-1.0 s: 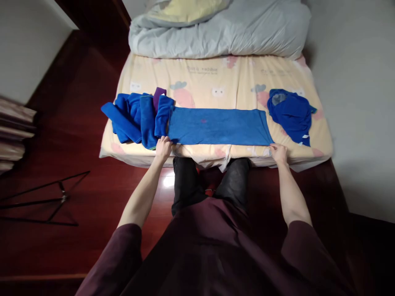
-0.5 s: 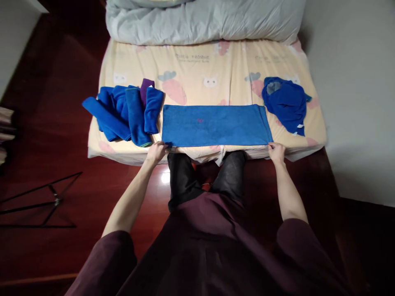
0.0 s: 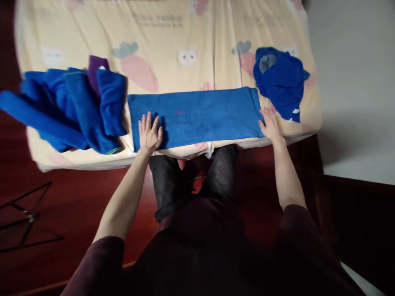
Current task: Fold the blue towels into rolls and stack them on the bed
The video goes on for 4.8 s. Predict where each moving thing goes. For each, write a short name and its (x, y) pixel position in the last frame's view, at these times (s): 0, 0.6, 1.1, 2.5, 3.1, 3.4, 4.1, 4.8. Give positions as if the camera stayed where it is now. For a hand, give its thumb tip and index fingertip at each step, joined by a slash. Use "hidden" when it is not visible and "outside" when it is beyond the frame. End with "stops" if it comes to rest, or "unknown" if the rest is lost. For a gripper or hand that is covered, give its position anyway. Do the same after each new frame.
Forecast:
left hand: (162, 129)/(158, 118) (164, 131)/(157, 118) (165, 130)/(157, 119) (219, 122)/(218, 111) (155, 131)/(147, 121) (162, 124)/(151, 117) (167, 111)/(163, 100) (145, 106)/(137, 98)
right hand: (262, 120)/(261, 109) (265, 77)/(264, 75) (200, 127)/(198, 114) (250, 121)/(253, 107) (248, 118)/(252, 106) (249, 116)/(252, 107) (249, 117)/(251, 106) (204, 113)/(205, 98)

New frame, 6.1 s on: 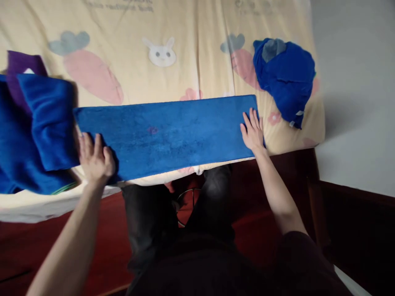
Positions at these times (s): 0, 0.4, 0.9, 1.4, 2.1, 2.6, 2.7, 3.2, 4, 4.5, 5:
blue towel with a small pink mark: (173, 136) (173, 136) (173, 136) (173, 136) (173, 136) (173, 136) (173, 136) (173, 136) (184, 135) (180, 141) hidden
left hand: (108, 148)/(94, 127) (130, 200)/(118, 192) (151, 213)/(139, 201) (149, 212)/(139, 200) (150, 212)/(140, 200) (163, 158)/(169, 151) (174, 140)/(177, 134) (184, 102)/(189, 94) (181, 85)/(182, 79) unknown
right hand: (242, 124)/(243, 111) (257, 152)/(266, 141) (198, 173)/(200, 170) (189, 162)/(192, 165) (188, 162)/(185, 161) (188, 165)/(185, 163) (188, 166)/(184, 163) (188, 164)/(184, 160) (193, 168)/(188, 164) (304, 180)/(289, 185) unknown

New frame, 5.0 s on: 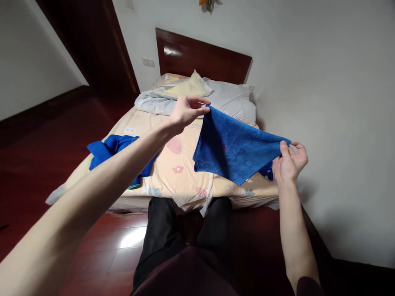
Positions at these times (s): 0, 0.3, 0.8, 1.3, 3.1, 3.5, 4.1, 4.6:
blue towel with a small pink mark: (235, 146) (235, 150) (231, 151) (214, 171) (197, 175) (197, 175) stops
left hand: (211, 110)/(208, 104) (206, 112)/(205, 101) (204, 122)/(200, 120) (181, 146)/(175, 143) (177, 197)/(171, 195) (181, 175)/(175, 176) (180, 154)/(180, 155) (183, 154)/(183, 154)
right hand: (281, 141)/(287, 144) (286, 134)/(294, 135) (278, 136)/(285, 137) (262, 163)/(264, 164) (218, 194)/(223, 196) (217, 179)/(220, 182) (211, 155)/(213, 158) (213, 158)/(213, 157)

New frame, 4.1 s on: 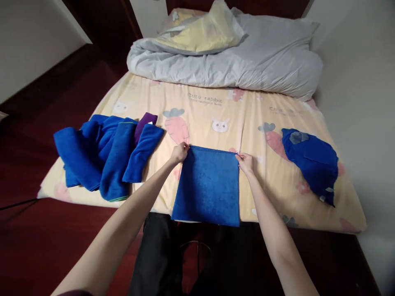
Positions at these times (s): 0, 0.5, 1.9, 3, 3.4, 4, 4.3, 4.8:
blue towel with a small pink mark: (209, 185) (209, 184) (209, 172) stops
left hand: (188, 148)/(188, 149) (192, 147)/(193, 147) (199, 193)/(202, 179) (177, 200)/(186, 193) (179, 194)/(180, 196) (177, 193)/(173, 200) (176, 191)/(174, 197) (176, 190)/(176, 196)
right hand: (233, 153)/(236, 156) (236, 155)/(236, 154) (214, 190)/(217, 177) (234, 207)/(229, 198) (235, 200)/(236, 202) (235, 194)/(236, 205) (234, 194)/(235, 204) (236, 193)/(232, 196)

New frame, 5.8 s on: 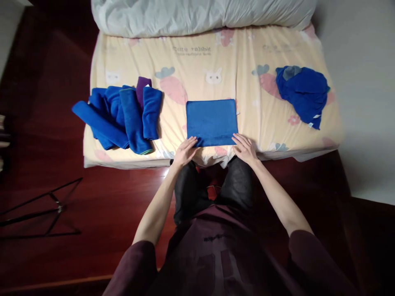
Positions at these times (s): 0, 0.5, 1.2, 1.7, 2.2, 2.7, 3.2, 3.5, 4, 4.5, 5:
left hand: (198, 150)/(199, 141) (197, 146)/(195, 135) (189, 138)/(189, 137) (185, 136)/(186, 143) (186, 137)/(185, 144) (188, 138)/(187, 142) (193, 140)/(193, 135) (199, 144)/(194, 135) (194, 140)/(192, 134) (189, 137)/(188, 140) (186, 137)/(187, 139)
right hand: (234, 146)/(230, 138) (236, 144)/(233, 133) (236, 138)/(233, 135) (237, 132)/(239, 138) (234, 131)/(237, 137) (235, 131)/(238, 133) (236, 135)/(231, 134) (228, 139)/(231, 133) (237, 140)/(232, 131) (237, 133)/(235, 134) (237, 132)/(236, 134)

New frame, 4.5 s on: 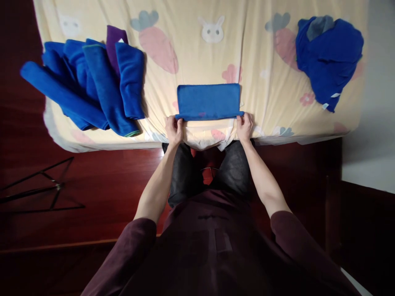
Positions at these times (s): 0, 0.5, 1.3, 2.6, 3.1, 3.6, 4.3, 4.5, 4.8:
blue towel with a small pink mark: (209, 102) (208, 109) (209, 108) (209, 108) (209, 107) (209, 107) (209, 112) (209, 114) (209, 116)
right hand: (238, 114)/(236, 115) (238, 113)/(237, 115) (238, 114)/(239, 115) (234, 123)/(232, 111) (234, 118)/(232, 110) (236, 117)/(234, 109) (240, 113)/(237, 111) stops

